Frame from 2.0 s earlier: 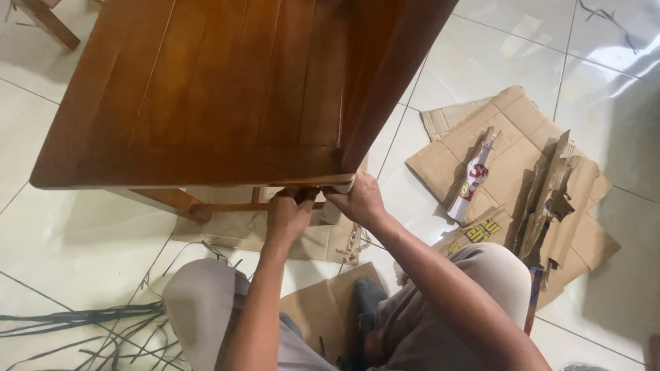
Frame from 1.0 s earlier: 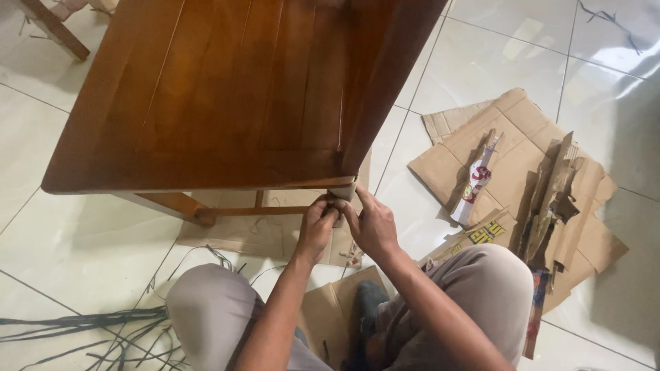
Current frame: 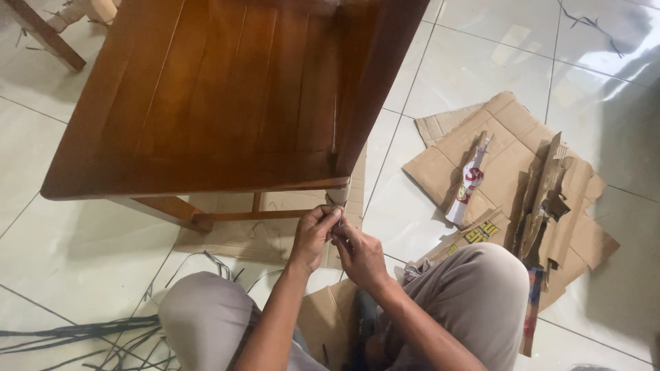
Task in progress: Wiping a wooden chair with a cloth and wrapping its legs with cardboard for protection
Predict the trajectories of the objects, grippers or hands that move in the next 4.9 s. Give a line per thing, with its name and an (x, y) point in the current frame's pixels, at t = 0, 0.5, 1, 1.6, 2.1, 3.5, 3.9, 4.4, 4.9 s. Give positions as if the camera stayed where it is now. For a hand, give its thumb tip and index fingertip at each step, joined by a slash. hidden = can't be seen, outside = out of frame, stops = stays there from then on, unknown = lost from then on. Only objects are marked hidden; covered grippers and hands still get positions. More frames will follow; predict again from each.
left hand: (341, 210)/(343, 212) (341, 213)/(342, 213) (338, 219)/(343, 214) (333, 214)/(334, 211) (325, 199)/(327, 205) (329, 201)/(331, 209) (323, 201)/(324, 208) (334, 208)/(335, 211) (337, 205)/(340, 209)
right hand: (335, 237)/(336, 236) (338, 210)/(340, 207) (331, 207)/(334, 206) (336, 210)/(340, 211) (334, 215)/(332, 209) (341, 221)/(342, 217) (341, 219)/(341, 215) (345, 219)/(335, 203) (338, 211)/(337, 207)

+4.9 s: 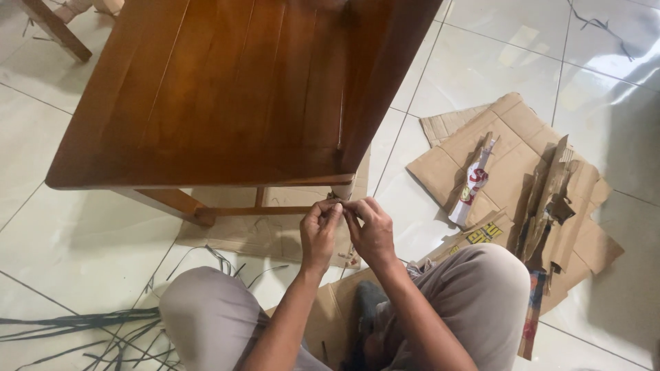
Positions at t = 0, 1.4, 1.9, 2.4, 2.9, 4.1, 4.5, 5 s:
left hand: (342, 204)/(344, 208) (338, 208)/(339, 202) (340, 213)/(340, 208) (327, 204)/(326, 207) (332, 215)/(341, 206) (336, 222)/(347, 210) (335, 218)/(345, 216) (336, 219)/(344, 216)
right hand: (343, 210)/(342, 206) (347, 211)/(343, 205) (344, 210)/(345, 208) (347, 210)/(349, 203) (358, 195)/(363, 196) (360, 198)/(358, 198) (362, 205)/(355, 199) (360, 207)/(356, 202)

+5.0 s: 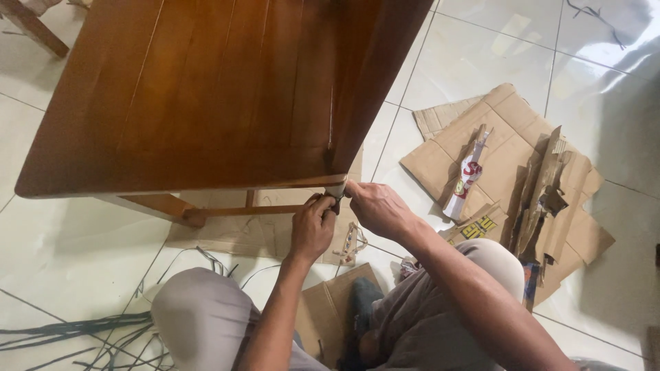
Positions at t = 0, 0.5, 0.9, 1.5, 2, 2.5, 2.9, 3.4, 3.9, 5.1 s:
left hand: (329, 213)/(337, 210) (327, 210)/(334, 208) (328, 211)/(334, 216) (323, 208)/(330, 204) (330, 204)/(333, 203) (334, 206)/(338, 207) (339, 210)/(343, 212) (334, 203)/(337, 203) stops
right hand: (353, 200)/(349, 195) (355, 201)/(349, 197) (356, 192)/(349, 192) (362, 201)/(356, 192) (360, 198)/(349, 190) (359, 200)/(350, 196) (351, 204)/(344, 198) (343, 205)/(336, 199) (340, 201)/(342, 200) (346, 201)/(344, 199)

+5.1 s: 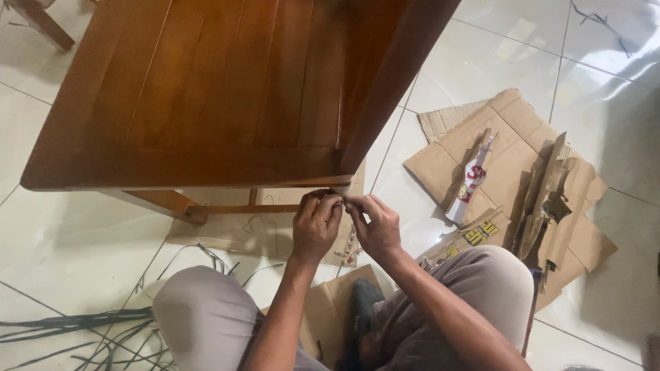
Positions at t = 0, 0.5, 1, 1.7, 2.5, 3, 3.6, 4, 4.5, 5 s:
right hand: (348, 203)/(346, 201) (350, 201)/(348, 199) (350, 202)/(345, 202) (344, 208)/(345, 204) (344, 204)/(343, 202) (350, 205)/(353, 204) (356, 204)/(358, 205) (351, 210)/(352, 212) (347, 216)/(347, 214) (343, 216)/(345, 216)

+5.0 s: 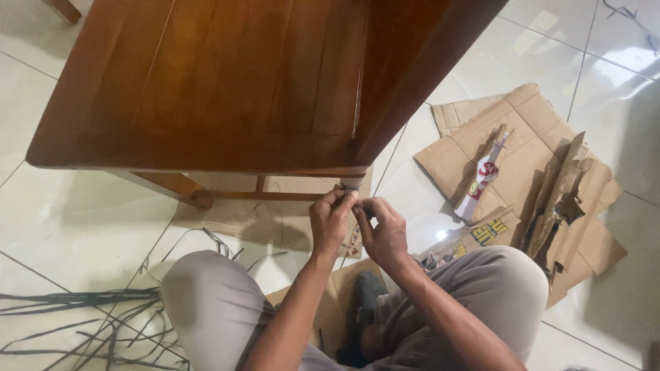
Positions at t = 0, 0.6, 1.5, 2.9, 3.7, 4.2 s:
left hand: (358, 195)/(357, 198) (358, 191)/(359, 194) (335, 203)/(331, 180) (307, 209)/(303, 195) (263, 284)/(259, 274) (253, 298)/(247, 297)
right hand: (354, 207)/(355, 207) (352, 211)/(353, 212) (354, 205)/(364, 184) (316, 231)/(314, 223) (280, 287)/(276, 280) (274, 294)/(269, 280)

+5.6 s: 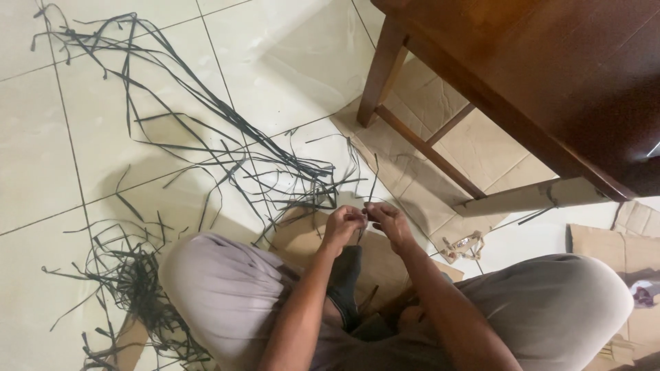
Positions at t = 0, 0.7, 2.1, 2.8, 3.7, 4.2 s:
black plastic tie string: (368, 206) (422, 219) (492, 191) (492, 205) (486, 210) (489, 214)
left hand: (369, 224)/(365, 215) (410, 226)/(406, 217) (490, 193)/(490, 189) (487, 186)/(509, 179) (485, 204)/(484, 205) (482, 205)/(480, 205)
right hand: (365, 205)/(365, 207) (423, 216)/(425, 214) (520, 212)/(520, 204) (492, 204)/(503, 206) (488, 212)/(500, 207) (496, 228)/(496, 220)

